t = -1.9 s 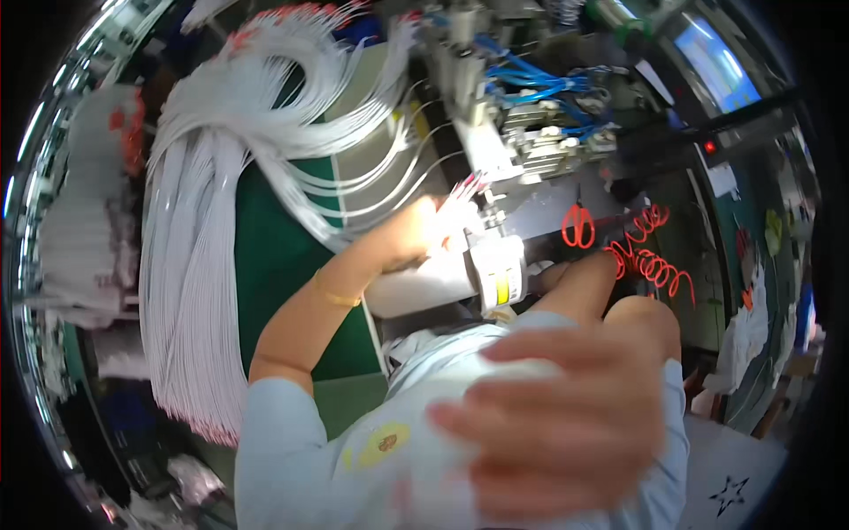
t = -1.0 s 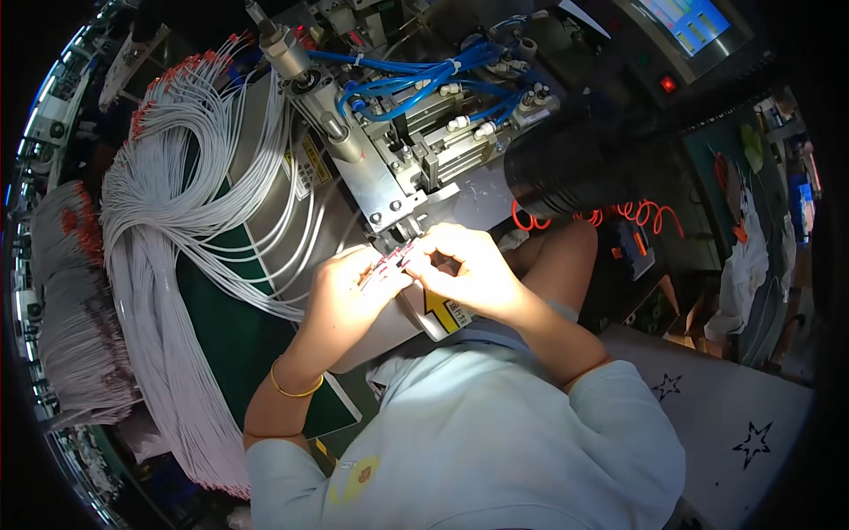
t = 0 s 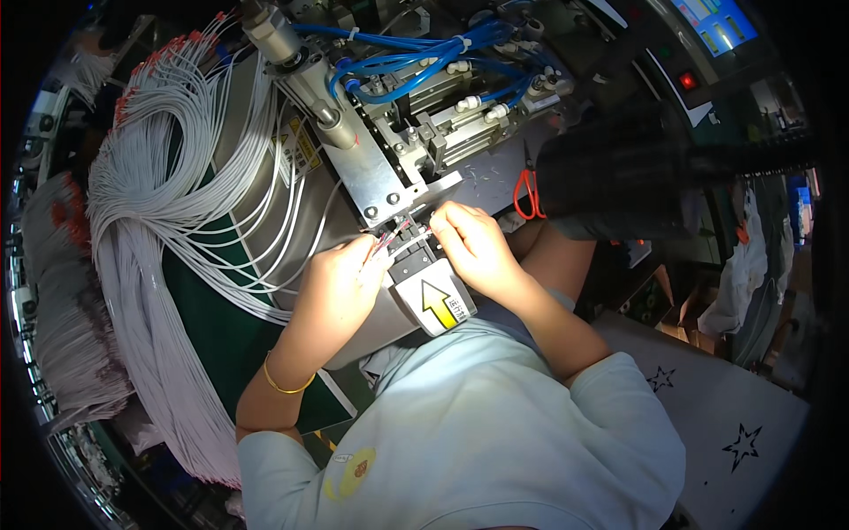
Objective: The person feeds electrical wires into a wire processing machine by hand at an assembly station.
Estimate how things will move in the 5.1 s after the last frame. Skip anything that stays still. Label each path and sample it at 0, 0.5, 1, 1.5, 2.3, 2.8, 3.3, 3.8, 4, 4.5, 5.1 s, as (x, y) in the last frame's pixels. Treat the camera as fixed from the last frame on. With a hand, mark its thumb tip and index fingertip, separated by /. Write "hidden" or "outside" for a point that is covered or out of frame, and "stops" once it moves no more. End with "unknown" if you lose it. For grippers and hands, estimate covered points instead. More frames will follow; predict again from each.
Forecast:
bunch of white cables: (381, 245) (406, 285) (410, 285) (382, 265) (383, 272) (378, 272) (382, 256) (407, 286) (407, 287) (382, 273) (375, 267)
left hand: (385, 261)/(378, 255) (405, 287)/(409, 255) (411, 289)/(421, 241) (406, 273)/(406, 265) (408, 275)/(403, 273) (403, 269)/(395, 266) (383, 265)/(375, 255) (410, 286)/(421, 241) (409, 286)/(423, 240) (404, 279)/(403, 264) (400, 264)/(402, 269)
right hand: (434, 221)/(441, 227) (431, 225)/(439, 224) (431, 224)/(434, 220) (411, 257)/(416, 249) (417, 276)/(420, 267) (420, 259)/(423, 257) (428, 224)/(437, 228) (430, 223)/(434, 221) (430, 222)/(434, 218) (422, 254)/(422, 253) (414, 263)/(416, 252)

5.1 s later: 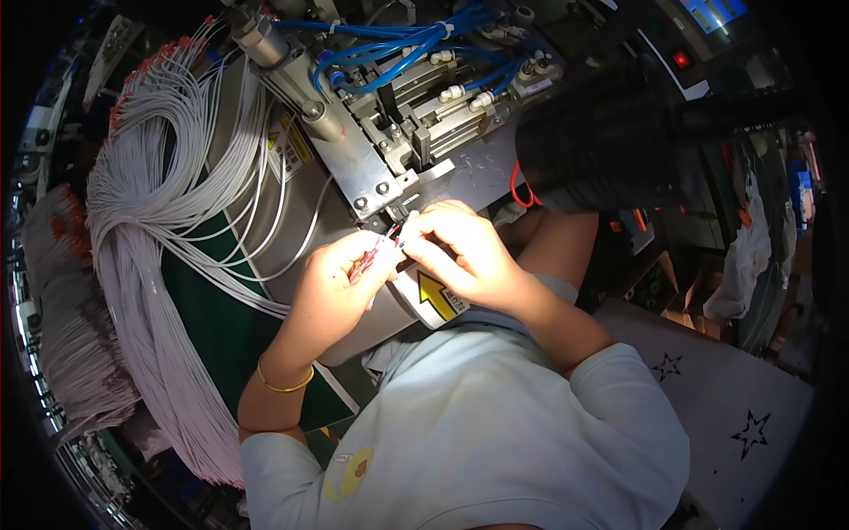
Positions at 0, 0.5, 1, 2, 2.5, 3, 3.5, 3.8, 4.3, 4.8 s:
bunch of white cables: (369, 260) (370, 262) (369, 264) (401, 276) (375, 260) (369, 270) (373, 272) (371, 268) (376, 251) (399, 277)
left hand: (394, 255)/(397, 260) (395, 262)/(396, 261) (397, 260)/(399, 257) (395, 276)/(409, 235) (399, 261)/(392, 256) (400, 268)/(391, 261) (406, 274)/(399, 268) (400, 263)/(395, 254) (376, 257)/(377, 244) (400, 277)/(417, 232)
right hand: (408, 253)/(409, 243) (414, 258)/(410, 250) (413, 247)/(414, 245) (420, 212)/(428, 210) (413, 243)/(418, 235) (414, 260)/(411, 250) (417, 262)/(425, 256) (412, 245)/(418, 248) (423, 213)/(433, 220) (425, 215)/(429, 209)

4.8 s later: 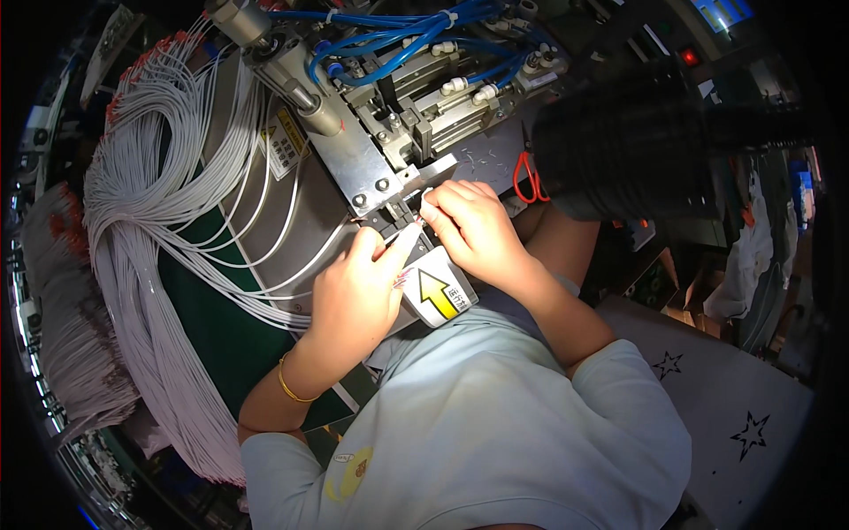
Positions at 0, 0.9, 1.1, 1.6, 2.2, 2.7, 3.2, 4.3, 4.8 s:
bunch of white cables: (399, 276) (396, 275) (393, 277) (397, 276) (363, 255) (363, 265) (377, 271) (397, 282) (379, 260)
left hand: (400, 276)/(417, 229) (397, 273)/(412, 225) (398, 274)/(413, 226) (399, 276)/(415, 227) (380, 267)/(370, 269) (381, 264)/(373, 261) (395, 264)/(388, 264) (390, 276)/(392, 252) (400, 261)/(399, 238)
right hand: (426, 213)/(430, 206) (437, 210)/(443, 208) (441, 230)/(443, 221) (441, 217)/(438, 204) (408, 239)/(411, 230) (404, 260)/(403, 249) (407, 258)/(412, 250) (424, 211)/(430, 213) (428, 216)/(436, 217)

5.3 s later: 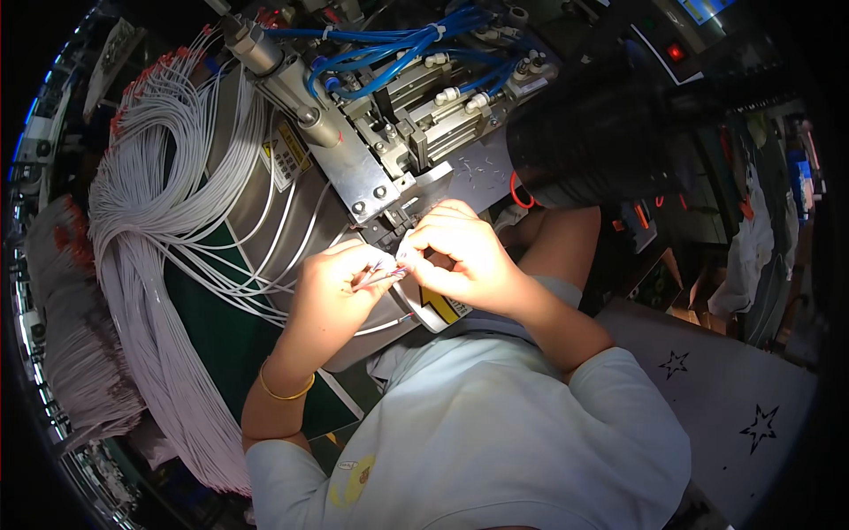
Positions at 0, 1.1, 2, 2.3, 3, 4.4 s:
bunch of white cables: (377, 276) (370, 272) (368, 249) (376, 260) (405, 281) (408, 277)
left hand: (388, 275)/(384, 266) (396, 270)/(392, 269) (380, 260)/(373, 256) (376, 262)/(372, 247) (405, 280)/(409, 244) (402, 280)/(411, 235)
right hand: (408, 263)/(412, 255) (410, 251)/(413, 250) (424, 220)/(430, 222) (420, 219)/(435, 223) (419, 214)/(421, 228) (429, 229)/(435, 225)

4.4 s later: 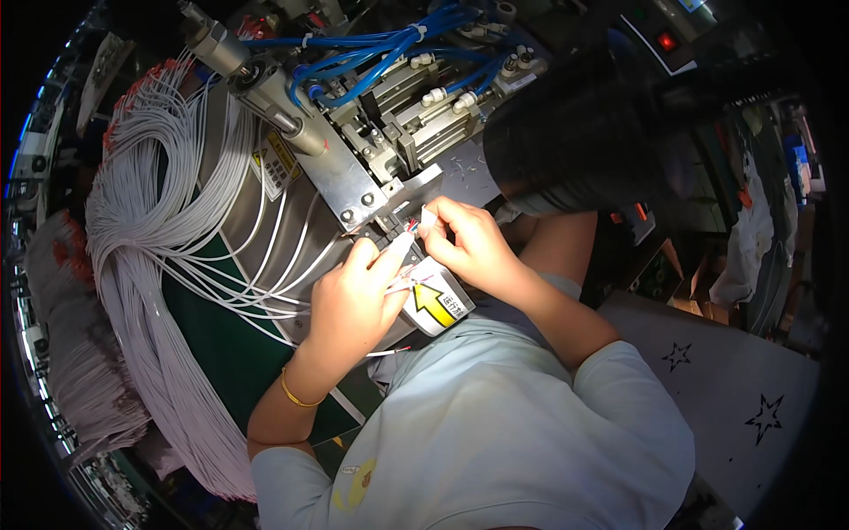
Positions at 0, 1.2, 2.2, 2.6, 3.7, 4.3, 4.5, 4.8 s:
bunch of white cables: (402, 281) (361, 274) (347, 274) (345, 258) (355, 266) (356, 273) (367, 265) (370, 271)
left hand: (397, 284)/(403, 239) (381, 272)/(381, 281) (371, 275)/(365, 267) (369, 257)/(364, 260) (381, 262)/(382, 257) (383, 268)/(387, 262) (387, 261)/(390, 258) (400, 277)/(400, 275)
right hand: (421, 232)/(428, 227) (414, 222)/(420, 227) (382, 510)/(406, 508) (404, 456)/(413, 451) (391, 256)/(389, 253) (394, 266)/(389, 260) (396, 265)/(392, 257) (404, 256)/(406, 250)

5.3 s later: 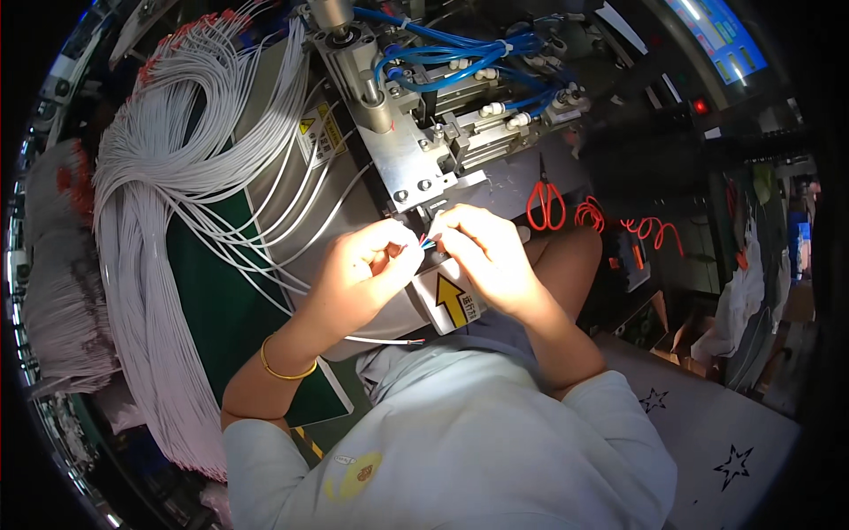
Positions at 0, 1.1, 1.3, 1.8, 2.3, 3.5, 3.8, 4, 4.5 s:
bunch of white cables: (395, 252) (410, 242) (417, 241) (427, 238) (423, 238) (424, 238) (409, 247) (406, 250) (404, 259)
left hand: (411, 258)/(414, 256) (400, 250)/(392, 248) (412, 262)/(412, 247) (419, 268)/(433, 237) (415, 259)/(426, 234) (419, 264)/(433, 237) (406, 257)/(411, 239) (413, 260)/(409, 252) (414, 265)/(411, 261)
right hand: (441, 241)/(438, 236) (449, 224)/(451, 230) (447, 221)/(449, 231) (442, 225)/(446, 225) (448, 222)/(456, 219) (444, 219)/(451, 212) (453, 218)/(458, 214) (446, 233)/(451, 223) (430, 259)/(431, 253)

